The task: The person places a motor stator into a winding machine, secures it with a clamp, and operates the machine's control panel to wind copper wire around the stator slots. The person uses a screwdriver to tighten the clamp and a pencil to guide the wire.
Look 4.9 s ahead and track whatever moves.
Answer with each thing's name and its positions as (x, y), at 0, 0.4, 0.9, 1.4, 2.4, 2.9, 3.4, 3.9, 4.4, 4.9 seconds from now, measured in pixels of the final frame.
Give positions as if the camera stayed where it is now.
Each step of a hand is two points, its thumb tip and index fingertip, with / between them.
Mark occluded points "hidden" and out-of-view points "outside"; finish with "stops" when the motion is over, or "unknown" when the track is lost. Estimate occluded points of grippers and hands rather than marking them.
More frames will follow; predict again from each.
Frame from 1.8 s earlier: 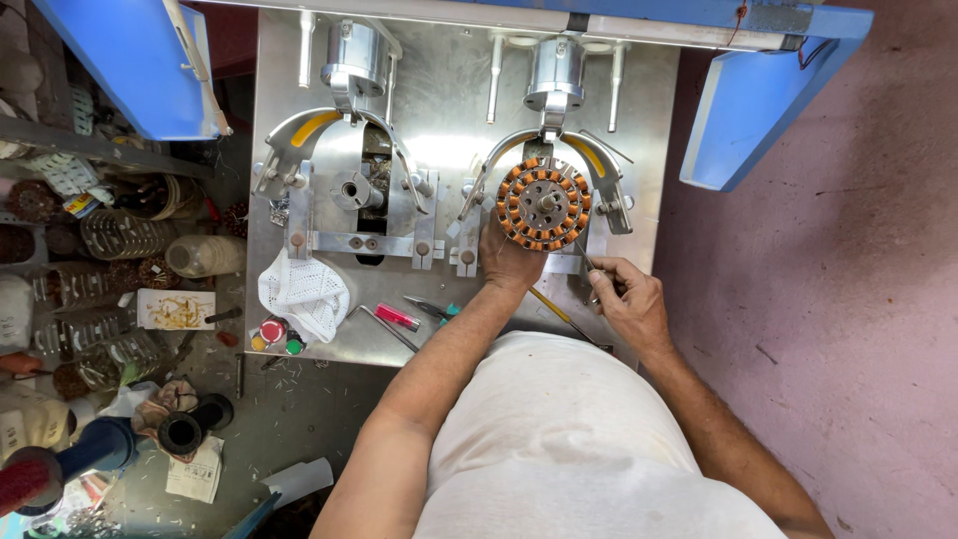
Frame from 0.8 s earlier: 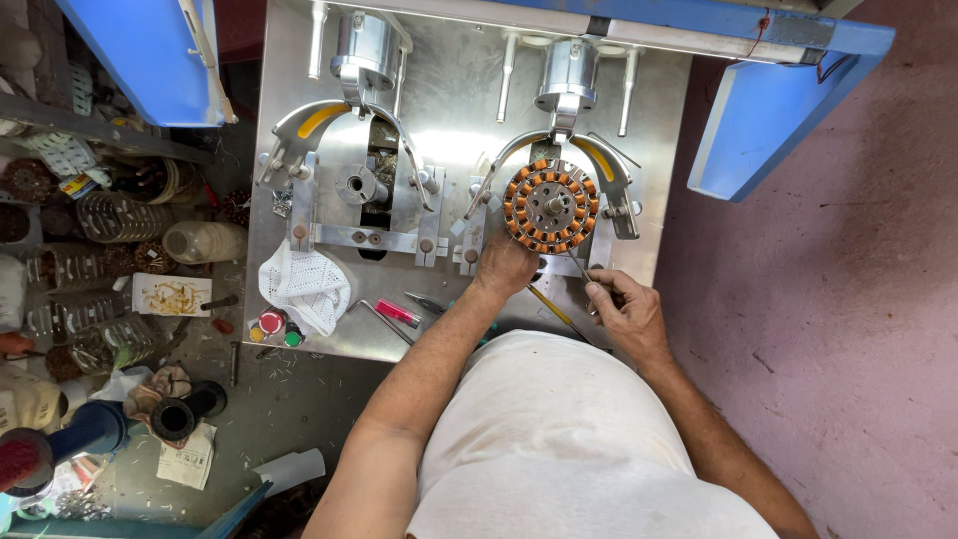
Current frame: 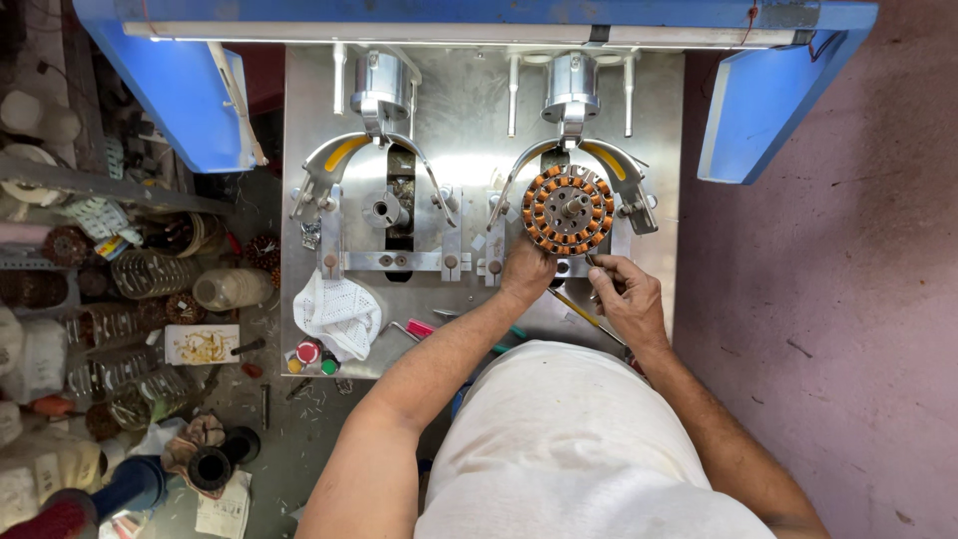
long steel hex key: (593, 260) (574, 258) (553, 258) (541, 262) (548, 259) (548, 261) (542, 259) (547, 266) (547, 265) (539, 267)
left hand: (553, 243)/(558, 233) (548, 231)/(549, 221) (540, 232)/(540, 218) (538, 233)/(533, 213) (532, 234)/(535, 225) (534, 233)/(537, 225) (533, 232)/(534, 221) (525, 256)/(530, 249) (544, 256)/(556, 261) (527, 267)/(503, 260)
right hand: (592, 271)/(590, 264) (571, 271)/(572, 261) (551, 269)/(556, 257) (536, 270)/(540, 261) (543, 271)/(550, 258) (542, 271)/(550, 258) (544, 264)/(539, 258) (549, 280)/(552, 262) (551, 282)/(557, 275) (549, 279)/(551, 270)

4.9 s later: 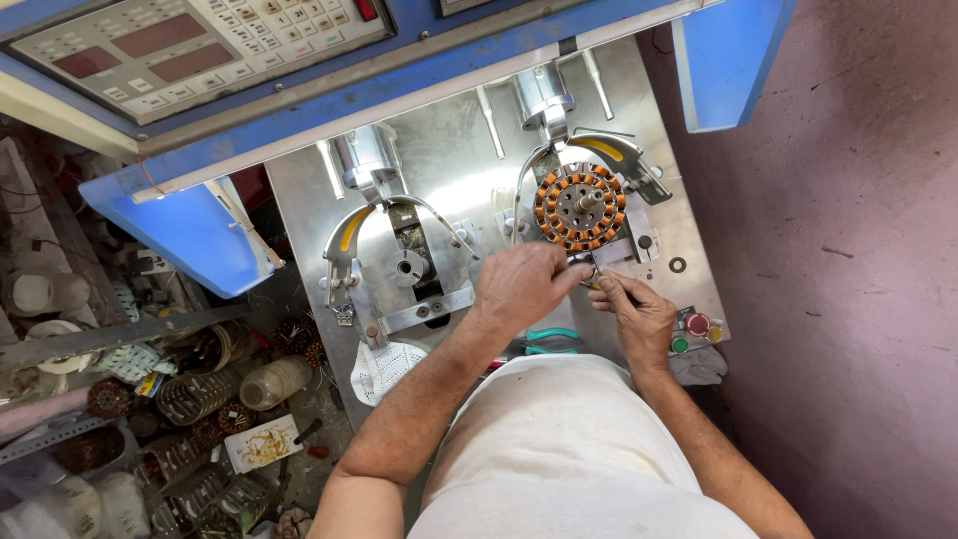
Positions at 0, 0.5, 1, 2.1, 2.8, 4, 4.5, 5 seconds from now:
long steel hex key: (593, 274) (593, 283) (601, 271) (606, 269) (670, 261) hidden hidden hidden
left hand: (583, 278)/(556, 279) (609, 280)/(563, 176) (602, 255)/(571, 162) (603, 247)/(572, 178) (615, 246)/(586, 186) (613, 238)/(581, 214) (603, 236)/(584, 212) (600, 239)/(585, 220)
right hand: (605, 281)/(603, 271) (610, 277)/(600, 278) (614, 273)/(600, 277) (629, 266)/(605, 280) (693, 275)/(677, 286) (661, 20)/outside (659, 44)/outside (667, 40)/outside

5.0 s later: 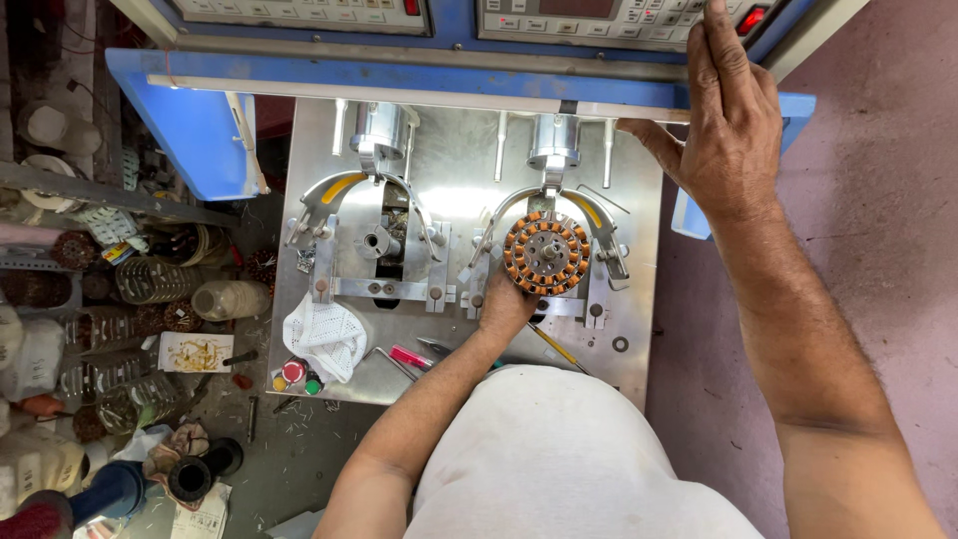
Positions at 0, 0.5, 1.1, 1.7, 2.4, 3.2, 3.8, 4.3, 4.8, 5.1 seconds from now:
left hand: (539, 287)/(532, 266) (540, 287)/(533, 265) (542, 269)/(537, 260) (539, 269)/(534, 266) (537, 264)/(533, 264) (539, 261)/(535, 263) (539, 258)/(535, 261) (541, 256)/(537, 257) stops
right hand: (631, 136)/(699, 35) (634, 141)/(713, 21) (626, 140)/(705, 22) (634, 141)/(703, 27) (627, 141)/(701, 25) (626, 137)/(702, 23) (626, 138)/(701, 24) (625, 140)/(701, 24) (580, 227)/(618, 172) (551, 290)/(578, 224)

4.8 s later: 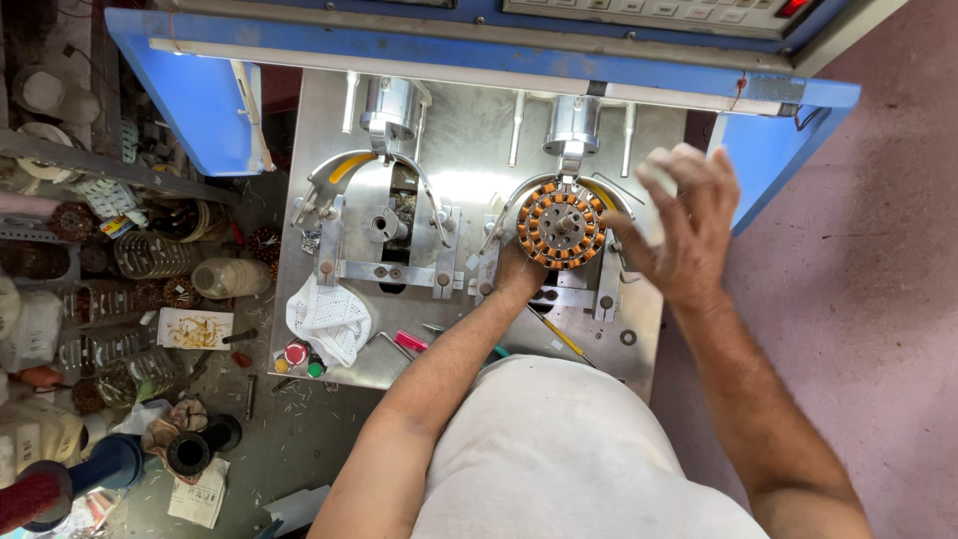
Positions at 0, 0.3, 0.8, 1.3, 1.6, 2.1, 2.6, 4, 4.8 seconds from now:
left hand: (549, 246)/(545, 243) (553, 248)/(550, 240) (556, 241)/(554, 221) (566, 239)/(560, 217) (570, 239)/(564, 213) (564, 239)/(559, 216) (559, 248)/(558, 234) (559, 246)/(554, 234) (554, 242)/(549, 235)
right hand: (593, 218)/(636, 161) (558, 281)/(589, 214) (557, 281)/(591, 213) (559, 283)/(593, 215) (558, 283)/(594, 215) (559, 282)/(593, 215) (571, 268)/(605, 209) (648, 134)/outside (644, 138)/(747, 5)

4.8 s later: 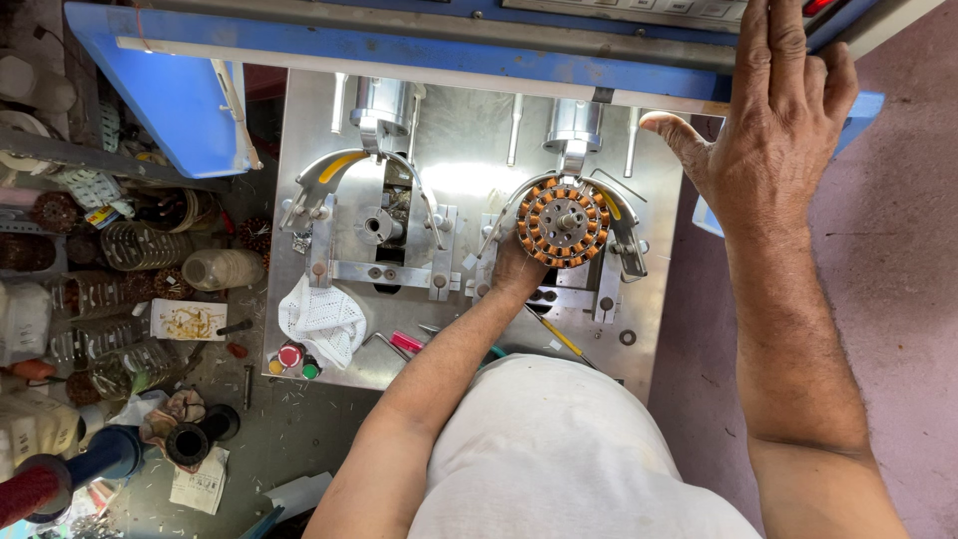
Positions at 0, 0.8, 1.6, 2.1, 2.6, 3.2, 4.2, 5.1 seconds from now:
round motor stator with copper windings: (563, 222) (560, 218) (561, 223) (557, 224) (555, 221) (551, 215) (545, 212) (549, 207)
long steel hex key: hidden hidden hidden hidden hidden (620, 277) (578, 298) (593, 281)
left hand: (550, 241)/(545, 233) (549, 243)/(544, 227) (551, 244)/(547, 235) (549, 245)/(546, 238) (551, 248)/(544, 232) (542, 244)/(538, 231) (537, 241)/(527, 224) (531, 240)/(529, 238)
right hand: (645, 141)/(762, 2) (645, 150)/(751, 10) (551, 122)/(562, 123) (546, 123)/(569, 129) (625, 171)/(648, 136) (615, 287)/(626, 283) (588, 324)/(585, 314) (603, 306)/(599, 300)

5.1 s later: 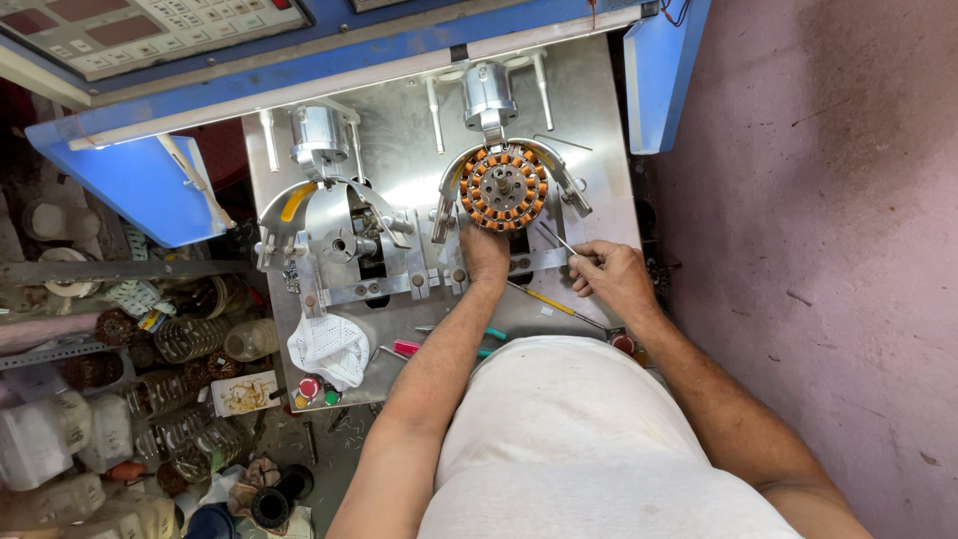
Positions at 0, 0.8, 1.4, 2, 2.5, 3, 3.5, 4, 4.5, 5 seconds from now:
long steel hex key: (558, 240) (523, 250) (468, 252) (461, 247) (465, 249) (452, 258) (452, 259) (458, 258) (469, 282) (620, 225)
left hand: (496, 221)/(495, 220) (503, 228)/(486, 214) (469, 229)/(466, 208) (460, 242)/(461, 210) (456, 232)/(463, 212) (460, 233)/(460, 204) (458, 235)/(464, 201) (457, 237)/(462, 204) (459, 262)/(456, 232) (442, 140)/(430, 137)
right hand: (573, 260)/(571, 256) (527, 263)/(529, 256) (466, 257)/(470, 248) (459, 255)/(461, 248) (460, 248)/(457, 246) (446, 262)/(452, 255) (447, 257)/(452, 264) (460, 251)/(460, 267) (474, 285)/(477, 288) (629, 238)/(631, 252)

